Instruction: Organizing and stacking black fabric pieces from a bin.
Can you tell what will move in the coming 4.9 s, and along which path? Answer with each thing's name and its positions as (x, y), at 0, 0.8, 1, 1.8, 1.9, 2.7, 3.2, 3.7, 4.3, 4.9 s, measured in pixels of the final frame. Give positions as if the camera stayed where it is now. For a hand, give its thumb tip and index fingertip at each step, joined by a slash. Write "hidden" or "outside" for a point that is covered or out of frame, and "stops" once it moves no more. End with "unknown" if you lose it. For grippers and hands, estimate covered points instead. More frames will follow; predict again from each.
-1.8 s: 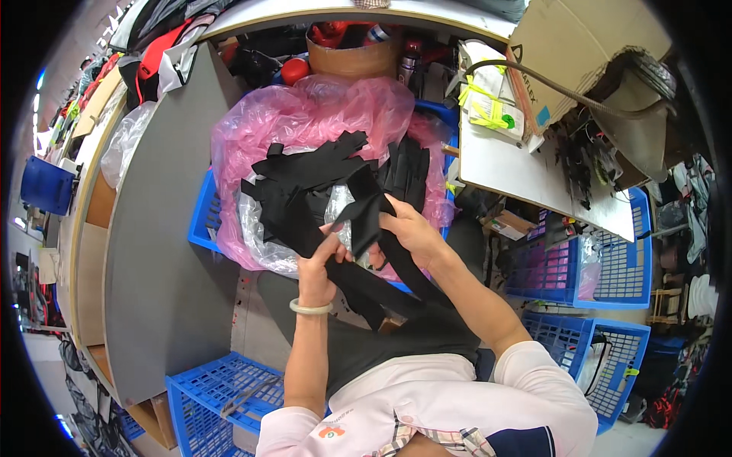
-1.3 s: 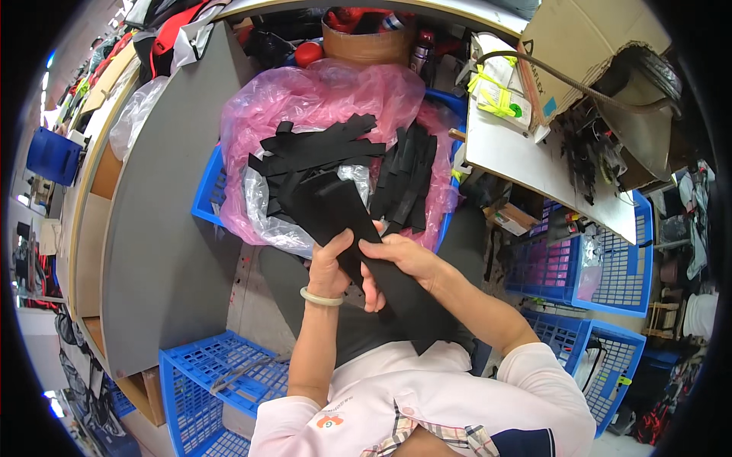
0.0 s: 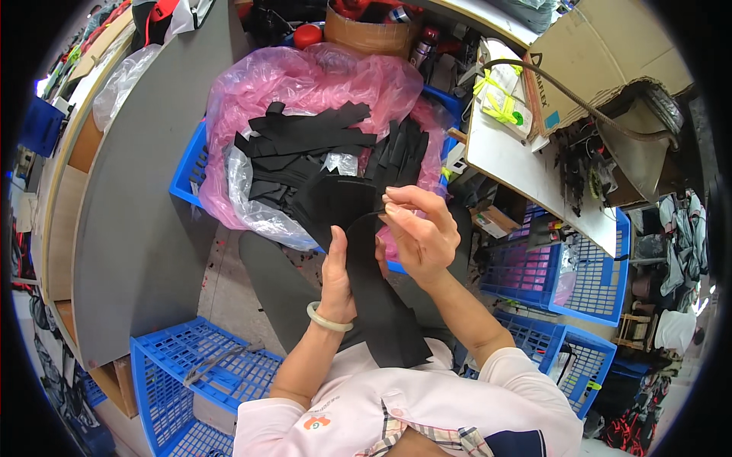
bundle of black fabric strips: (359, 246) (348, 240) (349, 234) (352, 225) (353, 225) (373, 212) (312, 196) (313, 210) (292, 228) (274, 191)
left hand: (332, 230)/(374, 236) (376, 252)/(369, 231) (355, 249)/(369, 232) (349, 236)/(375, 223) (355, 236)/(371, 221) (405, 226)/(390, 202) (354, 186)/(345, 187) (334, 209)/(333, 206) (278, 199)/(280, 204) (258, 167)/(257, 166)
right hand: (386, 214)/(394, 213) (380, 224)/(392, 195) (384, 221)/(393, 194) (369, 233)/(380, 214) (370, 231)/(384, 215) (378, 176)/(394, 187) (360, 240)/(361, 189) (370, 234)/(365, 226) (322, 219)/(318, 185) (296, 158)/(289, 145)

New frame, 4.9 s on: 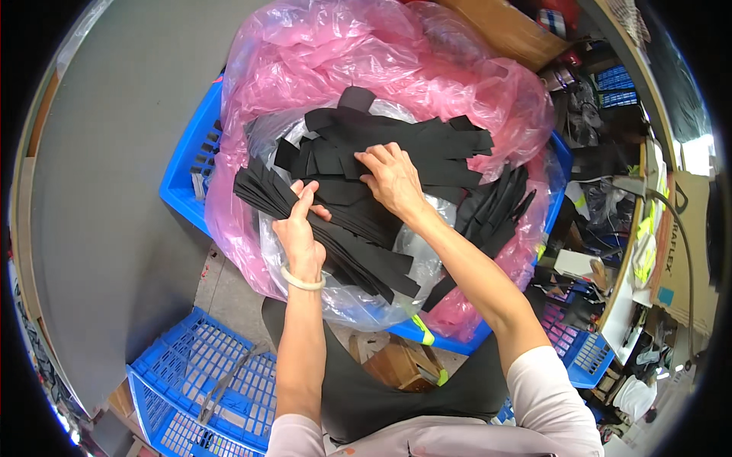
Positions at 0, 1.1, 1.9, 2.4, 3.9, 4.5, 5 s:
bundle of black fabric strips: (328, 236) (326, 225) (328, 221) (322, 218) (304, 234) (305, 228) (315, 231)
black fabric strip: hidden hidden hidden hidden (335, 161) (326, 164) (325, 198)
left hand: (305, 191)/(301, 184) (305, 177)/(303, 176) (307, 177)/(303, 176) (320, 188)/(319, 183) (275, 199)/(283, 182) (286, 187)/(287, 182) (309, 196)/(296, 185)
right hand: (365, 182)/(359, 159) (331, 173)/(332, 164) (327, 120)/(317, 99) (356, 111)/(350, 101) (365, 187)/(367, 168) (346, 169)/(348, 163) (340, 199)/(344, 189)

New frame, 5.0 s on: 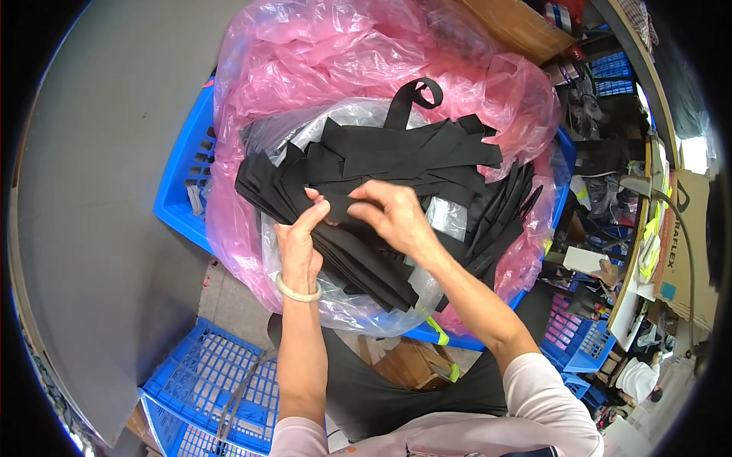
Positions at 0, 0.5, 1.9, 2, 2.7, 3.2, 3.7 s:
bundle of black fabric strips: (332, 242) (333, 238) (346, 237) (343, 238) (337, 232) (353, 245) (364, 243)
black fabric strip: hidden hidden hidden hidden (342, 149) (393, 230) (371, 217)
left hand: (323, 205)/(308, 194) (317, 196)/(310, 190) (341, 202)/(329, 186) (338, 200)/(327, 185) (329, 196)/(318, 182) (357, 218)/(360, 193) (355, 218)/(363, 182)
right hand: (357, 207)/(361, 197) (412, 176)/(410, 170) (374, 203)/(376, 190) (367, 191)/(370, 179) (338, 154)/(343, 144) (400, 215)/(406, 203) (343, 188)/(351, 178)

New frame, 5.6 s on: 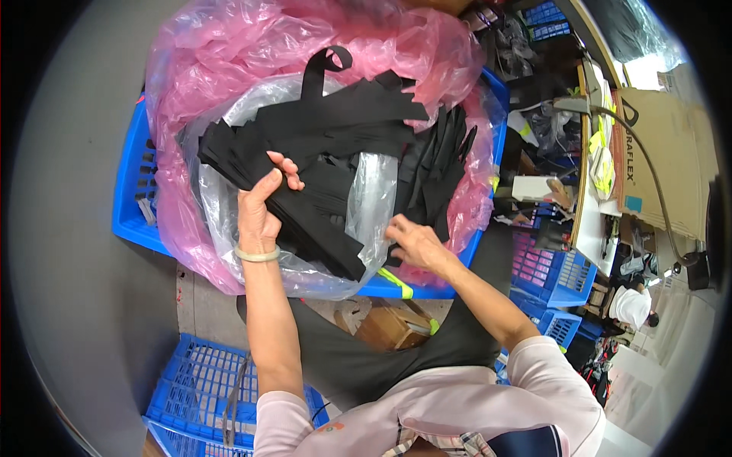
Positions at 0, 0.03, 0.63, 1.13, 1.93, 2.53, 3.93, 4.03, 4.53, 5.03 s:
long curled black fabric strip: (313, 75) (313, 75) (313, 75) (313, 75) (313, 75) (307, 132) (352, 121) (374, 112) hidden hidden
black fabric strip: (395, 254) (395, 254) (395, 254) (312, 192) hidden hidden hidden hidden hidden hidden
left hand: (278, 173)/(277, 157) (278, 172)/(278, 155) (277, 173)/(279, 155) (289, 177)/(285, 150) (263, 167)/(264, 149) (266, 179)/(274, 153) (309, 185)/(300, 160) (310, 187)/(302, 159) (301, 164)/(299, 150) (287, 163)/(286, 156)
right hand: (400, 246)/(394, 233) (402, 242)/(399, 229) (395, 250)/(391, 245) (304, 160)/(316, 159) (374, 214)/(378, 203) (332, 194)/(319, 165) (380, 63)/(386, 83) (431, 36)/(429, 45) (311, 160)/(309, 155) (350, 228)/(341, 216)

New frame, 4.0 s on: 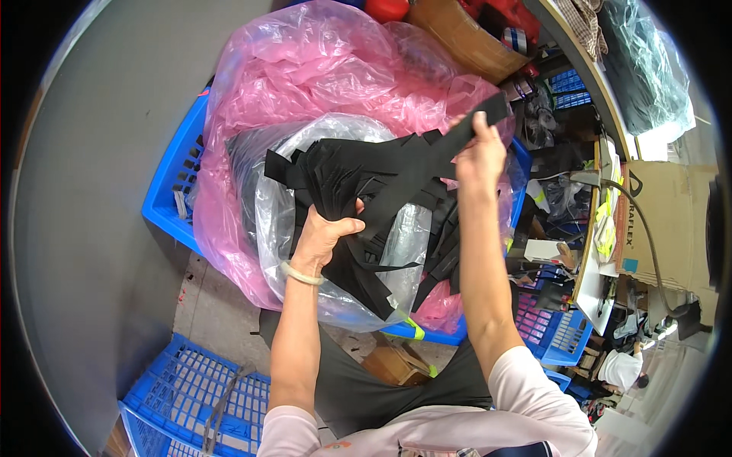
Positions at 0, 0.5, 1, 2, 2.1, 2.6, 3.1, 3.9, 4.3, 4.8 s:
bundle of black fabric strips: (343, 242) (347, 238) (342, 235) (326, 240) (333, 234) (392, 254) (393, 244) (360, 230) (375, 223) (376, 217)
left hand: (359, 225)/(356, 198) (357, 203)/(353, 189) (341, 199)/(340, 192) (287, 201)/(301, 181) (306, 207)/(317, 182) (415, 257)/(410, 237) (382, 239)/(361, 209) (330, 251)/(337, 215) (309, 237)/(309, 212) (318, 236)/(317, 197)
right hand: (483, 111)/(479, 119) (366, 202)/(367, 196) (381, 269)/(375, 256) (358, 295)/(356, 276) (359, 289)/(363, 270) (417, 312)/(407, 304) (420, 281)/(441, 256) (396, 248)/(397, 227) (422, 238)/(429, 215) (411, 236)/(435, 194)

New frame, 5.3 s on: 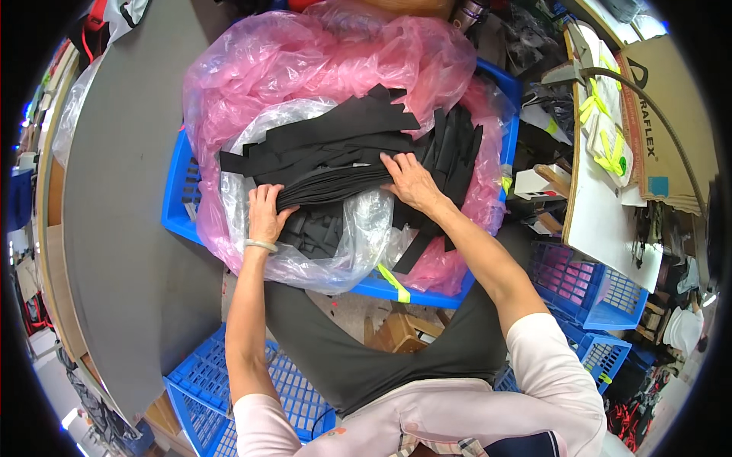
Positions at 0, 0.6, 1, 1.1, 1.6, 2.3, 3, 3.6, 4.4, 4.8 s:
bundle of black fabric strips: (336, 184) (336, 208) (337, 263) (338, 268) (290, 275) (289, 261) (273, 261) (298, 271) (333, 270) (308, 254)
stack of black fabric strips: (314, 194) (314, 194) (314, 194) (314, 194) (314, 194) (298, 197) (298, 259) (335, 274) hidden hidden
left hand: (293, 208)/(281, 187) (284, 226)/(271, 207) (255, 242)/(267, 222) (240, 265)/(260, 219) (270, 267)/(271, 236) (278, 244)/(282, 229) (297, 277)/(303, 237) (341, 284)/(336, 254) (373, 282)/(367, 270) (328, 235)/(330, 234)
right hand: (387, 189)/(385, 154) (397, 216)/(400, 196) (405, 284)/(402, 282) (414, 295)/(407, 290) (339, 232)/(349, 207) (323, 208)/(318, 185) (353, 319)/(348, 293) (369, 303)/(369, 278) (387, 299)/(380, 293) (373, 299)/(347, 246)

